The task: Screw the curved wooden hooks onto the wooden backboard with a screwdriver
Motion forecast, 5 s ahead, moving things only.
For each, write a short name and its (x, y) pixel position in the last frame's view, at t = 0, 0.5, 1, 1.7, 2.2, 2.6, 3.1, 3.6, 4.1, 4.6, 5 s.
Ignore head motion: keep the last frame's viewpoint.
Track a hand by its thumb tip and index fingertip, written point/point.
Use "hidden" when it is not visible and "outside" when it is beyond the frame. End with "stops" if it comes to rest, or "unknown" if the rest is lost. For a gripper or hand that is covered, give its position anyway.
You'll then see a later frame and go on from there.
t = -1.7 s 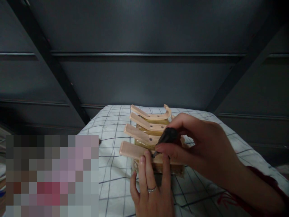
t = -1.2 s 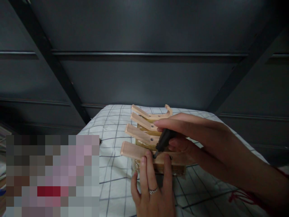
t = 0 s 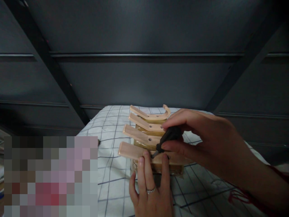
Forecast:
black-handled screwdriver: (167, 138) (160, 141) (164, 139) (168, 139) (162, 139) (167, 140) (164, 139) (166, 139) (164, 142) (164, 141) (162, 139)
right hand: (159, 138)/(158, 132) (160, 140)/(152, 137) (164, 138)/(174, 148) (158, 137)/(170, 137) (166, 133)/(154, 132) (154, 141)/(165, 142) (170, 137)/(153, 129) (155, 141)/(162, 137) (165, 139)/(158, 136) (161, 135)/(162, 135) (168, 130)/(157, 128)

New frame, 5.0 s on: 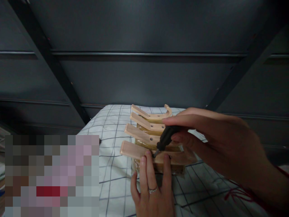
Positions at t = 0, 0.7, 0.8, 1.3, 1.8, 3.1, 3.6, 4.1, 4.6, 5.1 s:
right hand: (171, 130)/(160, 127) (169, 133)/(162, 136) (174, 131)/(160, 131) (164, 131)/(166, 131) (176, 133)/(168, 130) (168, 130)/(167, 130) (163, 131)/(171, 131) (172, 134)/(154, 130) (164, 133)/(166, 133) (167, 132)/(162, 131)

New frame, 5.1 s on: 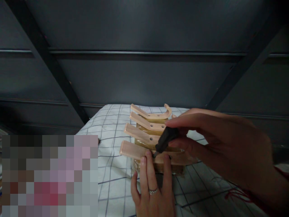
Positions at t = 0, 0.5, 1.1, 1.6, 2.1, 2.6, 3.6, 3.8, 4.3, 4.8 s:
black-handled screwdriver: (165, 139) (165, 139) (161, 141) (167, 140) (167, 143) (165, 138) (170, 138) (166, 138) (178, 123) (166, 133)
left hand: (164, 174)/(167, 156) (163, 175)/(167, 156) (163, 176)/(166, 156) (161, 175)/(166, 156) (162, 175)/(166, 156) (161, 174)/(166, 156) (162, 175)/(167, 156) (162, 175)/(165, 155) (146, 184)/(155, 157) (130, 155)/(131, 138)
right hand: (168, 132)/(162, 131) (163, 137)/(161, 131) (171, 142)/(153, 131) (159, 144)/(161, 138) (160, 143)/(164, 140) (162, 134)/(164, 132) (161, 135)/(166, 133) (160, 141)/(155, 133) (173, 126)/(166, 107) (167, 130)/(153, 123)

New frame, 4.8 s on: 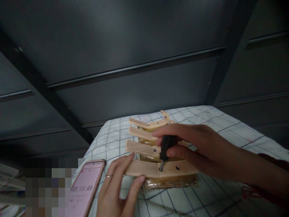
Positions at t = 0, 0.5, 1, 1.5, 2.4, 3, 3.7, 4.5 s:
black-handled screwdriver: (166, 148) (165, 150) (167, 153) (162, 151) (164, 152) (164, 152) (164, 159) (167, 155)
right hand: (166, 144)/(150, 140) (178, 146)/(151, 149) (176, 148)/(150, 154) (153, 158)/(153, 155) (168, 146)/(150, 144) (165, 142)/(160, 144) (165, 148)/(158, 152) (173, 147)/(153, 149)

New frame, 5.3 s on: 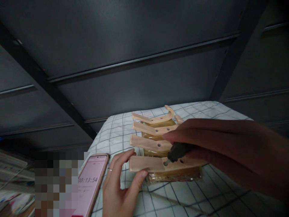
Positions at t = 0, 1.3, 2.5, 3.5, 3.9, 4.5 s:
black-handled screwdriver: (176, 151) (175, 145) (181, 146) (172, 141) (176, 146) (174, 144)
left hand: (139, 168)/(133, 152) (138, 167)/(132, 152) (136, 167)/(133, 152) (137, 165)/(134, 146) (136, 166)/(131, 146) (148, 175)/(156, 163)
right hand: (185, 151)/(166, 147) (178, 134)/(160, 137) (163, 154)/(182, 148) (178, 134)/(157, 131) (161, 154)/(174, 151) (170, 142)/(172, 145)

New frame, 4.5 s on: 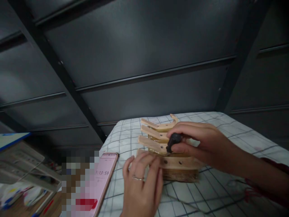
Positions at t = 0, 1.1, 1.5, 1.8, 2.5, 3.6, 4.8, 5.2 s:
black-handled screwdriver: (173, 142) (175, 129) (121, 137) (119, 127) (141, 107) (199, 109) (192, 129) (193, 128)
small metal screw: hidden hidden hidden hidden (130, 123) (167, 141) (180, 161) (182, 163)
left hand: (153, 168)/(159, 159) (122, 149)/(121, 142) (133, 152)/(131, 146) (133, 148)/(131, 142) (126, 116)/(131, 117) (172, 141)/(168, 148) (175, 166)/(174, 144) (178, 167)/(175, 143)
right hand: (171, 141)/(172, 144) (174, 135)/(165, 128) (122, 136)/(116, 136) (117, 123)/(115, 122) (141, 94)/(145, 94) (200, 103)/(196, 98) (187, 135)/(187, 138) (186, 132)/(189, 139)

